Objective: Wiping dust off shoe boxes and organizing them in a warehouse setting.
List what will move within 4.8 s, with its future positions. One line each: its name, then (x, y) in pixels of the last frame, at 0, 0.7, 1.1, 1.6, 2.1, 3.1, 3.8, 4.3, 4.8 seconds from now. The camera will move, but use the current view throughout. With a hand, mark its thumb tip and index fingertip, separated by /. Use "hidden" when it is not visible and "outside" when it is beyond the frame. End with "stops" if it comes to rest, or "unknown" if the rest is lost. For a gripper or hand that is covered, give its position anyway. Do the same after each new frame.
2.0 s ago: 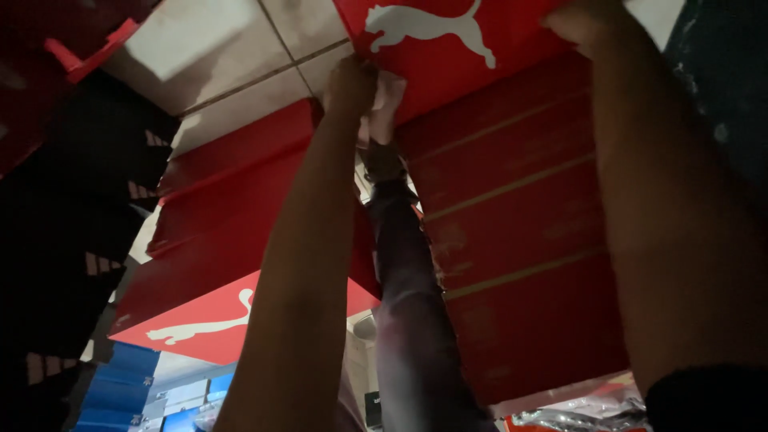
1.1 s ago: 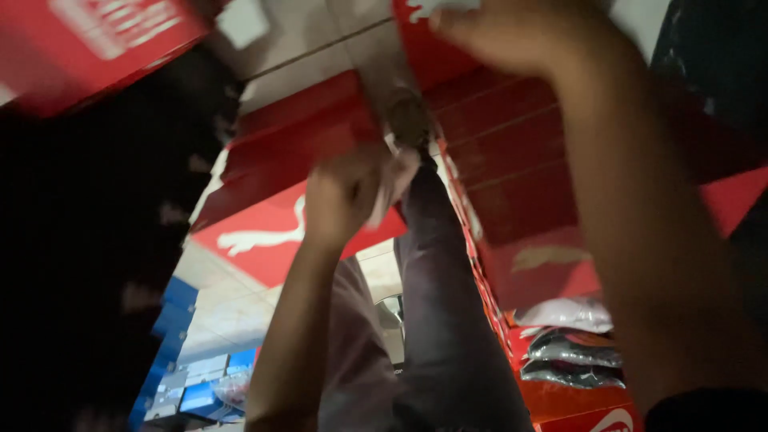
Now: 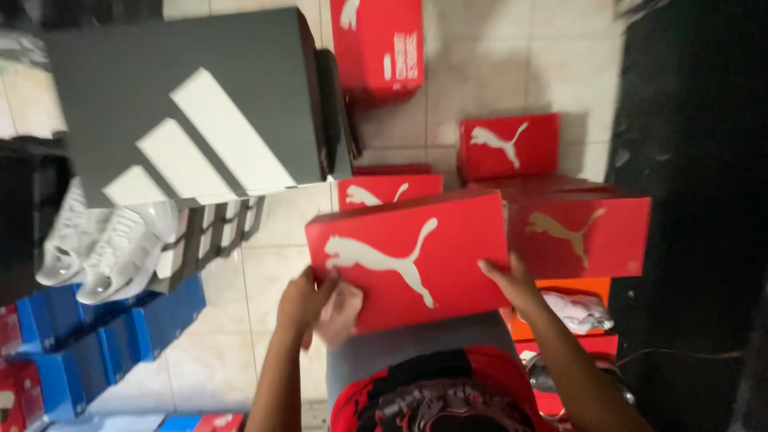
red Puma shoe box: (408, 262) (322, 131) (277, 64) (369, 76) (315, 84) (370, 138) (402, 139) (412, 155) (399, 152)
pink cloth: (338, 311) (169, 217) (130, 131) (245, 195) (164, 211) (331, 108) (274, 164) (303, 178) (351, 186)
left hand: (339, 269)/(325, 272) (146, 173)/(153, 172) (113, 80)/(120, 95) (240, 192)/(250, 182) (122, 195)/(140, 201) (215, 176)/(187, 129) (200, 169)/(248, 138) (176, 183)/(196, 131) (265, 178)/(210, 124)
right hand: (469, 256)/(486, 242) (522, 174)/(526, 120) (435, 77)/(430, 48) (509, 137)/(478, 122) (496, 150)/(499, 98) (287, 148)/(263, 108) (265, 210)/(231, 166) (294, 212)/(272, 176) (340, 212)/(307, 168)

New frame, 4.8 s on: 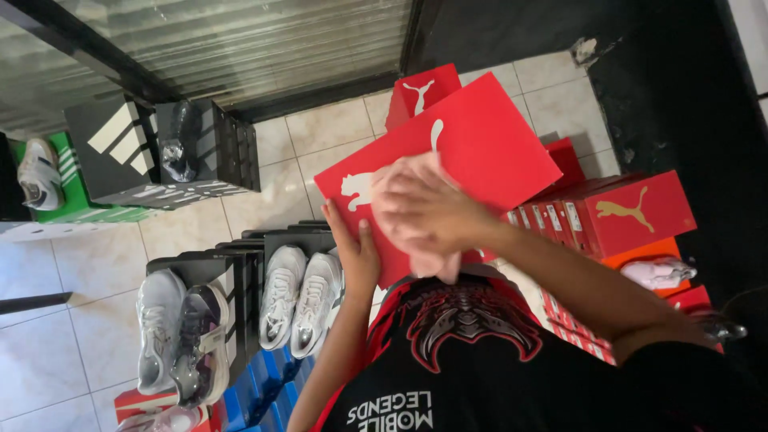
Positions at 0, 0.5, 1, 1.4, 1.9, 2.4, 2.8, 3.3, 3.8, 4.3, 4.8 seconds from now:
red Puma shoe box: (439, 178) (438, 179) (428, 174) (437, 166) (433, 170) (432, 185) (442, 169) (439, 176) (435, 178) (433, 171) (380, 168)
pink cloth: (416, 210) (366, 158) (423, 125) (335, 176) (391, 144) (440, 117) (425, 190) (412, 200) (423, 195) (396, 172) (410, 155)
left hand: (364, 221)/(328, 199) (371, 218)/(362, 197) (364, 213)/(357, 195) (365, 213)/(358, 198) (366, 214)/(359, 197) (366, 218)/(359, 200) (346, 215)/(326, 195) (345, 216)/(325, 196) (343, 215)/(323, 194) (340, 215)/(319, 197) (300, 214)/(279, 195)
right hand: (414, 230)/(387, 207) (347, 176)/(375, 152) (387, 124)/(399, 120) (321, 178)/(328, 166) (376, 156)/(383, 135) (422, 131)/(428, 114) (423, 235)/(396, 204) (401, 236)/(383, 192) (402, 225)/(391, 180) (373, 213)/(361, 169) (391, 194)/(383, 163)

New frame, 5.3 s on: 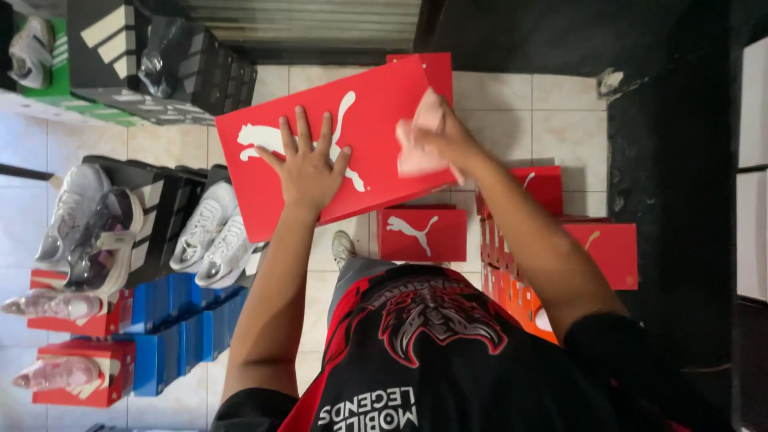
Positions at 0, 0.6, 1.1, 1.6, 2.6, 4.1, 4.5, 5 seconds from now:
red Puma shoe box: (338, 146) (336, 141) (333, 138) (352, 131) (401, 159) (395, 165) (398, 165) (404, 165)
pink cloth: (424, 138) (438, 139) (446, 158) (499, 192) (414, 223) (486, 190) (374, 230) (315, 276)
left hand: (349, 150)/(330, 117) (348, 141)/(331, 109) (346, 133)/(328, 105) (357, 118)/(334, 91) (421, 90)/(394, 100) stops
right hand: (414, 141)/(432, 101) (423, 116)/(416, 121) (439, 132)/(432, 142) (525, 192)/(508, 192) (427, 218)/(404, 200) (481, 189)/(466, 187) (384, 214)/(369, 220) (322, 241)/(315, 262)

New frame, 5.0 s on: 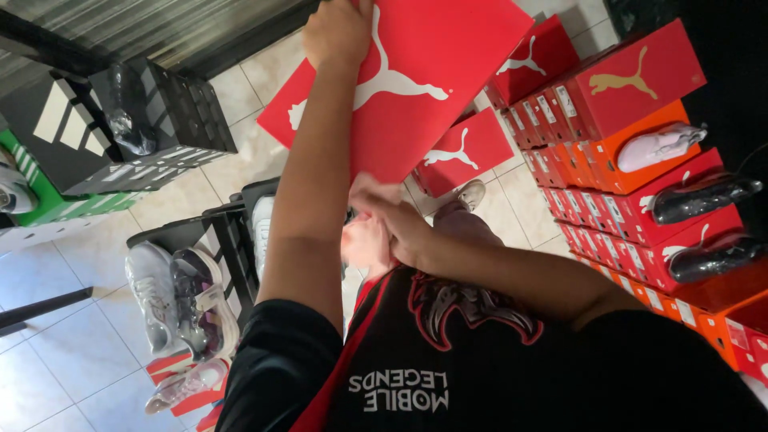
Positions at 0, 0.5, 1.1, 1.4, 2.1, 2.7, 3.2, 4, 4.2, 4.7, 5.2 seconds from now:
red Puma shoe box: (394, 82) (361, 77) (311, 95) (320, 67) (323, 81) (319, 85) (323, 81) (313, 75) (324, 77) (370, 57) (386, 68)
pink cloth: (370, 230) (425, 159) (237, 222) (259, 154) (219, 134) (214, 150) (216, 154) (295, 132) (304, 126) (339, 5) (348, 6)
left hand: outside/(349, 18) outside (234, 236)/(231, 222) (278, 177)/(268, 153) (230, 153)/(230, 125) (228, 173)/(224, 145) (231, 172)/(249, 145) (368, 150)/(349, 113) (271, 181)/(259, 161) (342, 166)/(283, 170) (348, 174)/(304, 168)
right hand: (358, 196)/(363, 218) (451, 161)/(433, 157) (317, 129)/(290, 72) (311, 116)/(290, 56) (321, 127)/(296, 72) (311, 132)/(290, 73) (313, 131)/(291, 73) (359, 7)/outside (349, 125)/(321, 86) (328, 56)/(310, 1) (342, 48)/(322, 9)

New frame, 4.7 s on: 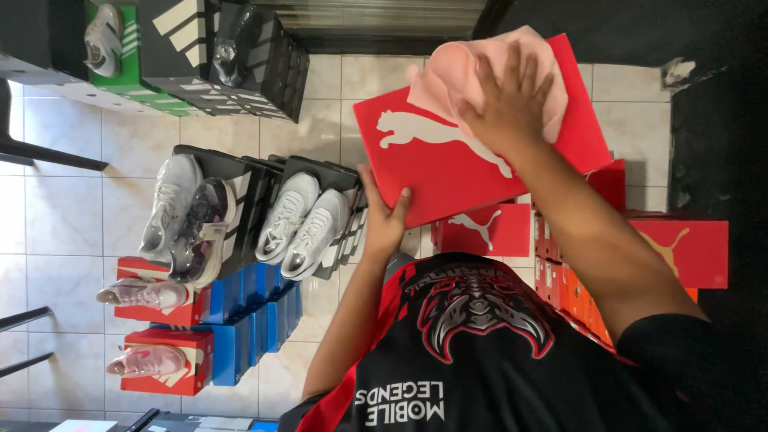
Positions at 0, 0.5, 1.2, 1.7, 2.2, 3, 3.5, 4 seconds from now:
red Puma shoe box: (482, 130) (488, 143) (501, 164) (500, 160) (503, 155) (464, 121) (420, 112) (401, 106)
pink cloth: (486, 84) (491, 88) (534, 106) (567, 119) (564, 162) (463, 96) (472, 62) (458, 79)
left hand: (411, 190)/(362, 165) (412, 199)/(376, 173) (418, 204)/(389, 180) (419, 200)/(389, 168) (414, 202)/(388, 172) (366, 175)/(357, 154) (331, 155)/(328, 134) (325, 137)/(315, 121)
right hand: (455, 110)/(467, 69) (468, 111)/(471, 79) (522, 126)/(540, 102) (526, 138)/(543, 108) (538, 180)/(537, 151) (439, 124)/(428, 95) (457, 98)/(445, 58) (455, 113)/(482, 62)

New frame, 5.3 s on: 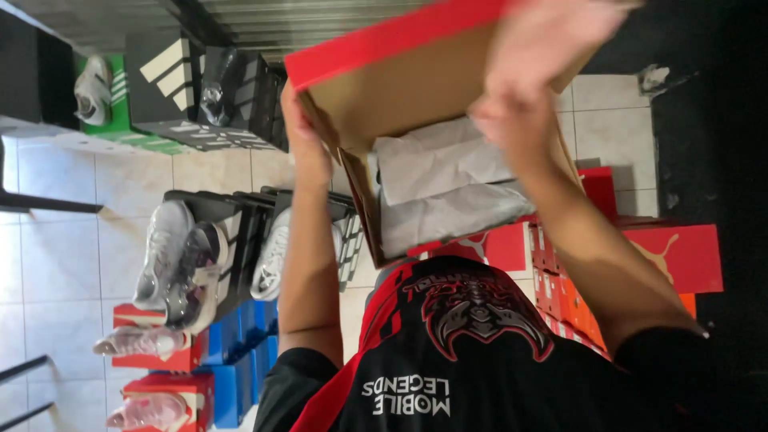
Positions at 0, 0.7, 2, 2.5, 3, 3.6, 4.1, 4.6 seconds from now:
red Puma shoe box: (444, 138) (467, 129) (461, 111) (469, 101) (473, 106) (470, 103) (474, 110) (469, 112)
pink cloth: (552, 42) (410, 73) (487, 26) (492, 16) (504, 2) (434, 72) (424, 68) (473, 40)
left hand: (294, 117)/(298, 68) (330, 40)/(324, 13) (327, 37)/(319, 8) (331, 44)/(318, 12) (334, 48)/(322, 17) stops
right hand: (496, 94)/(505, 95) (371, 85)/(393, 27) (478, 19)/outside (475, 17)/outside outside (412, 93)/(444, 33) (411, 55)/(423, 31) (467, 33)/outside

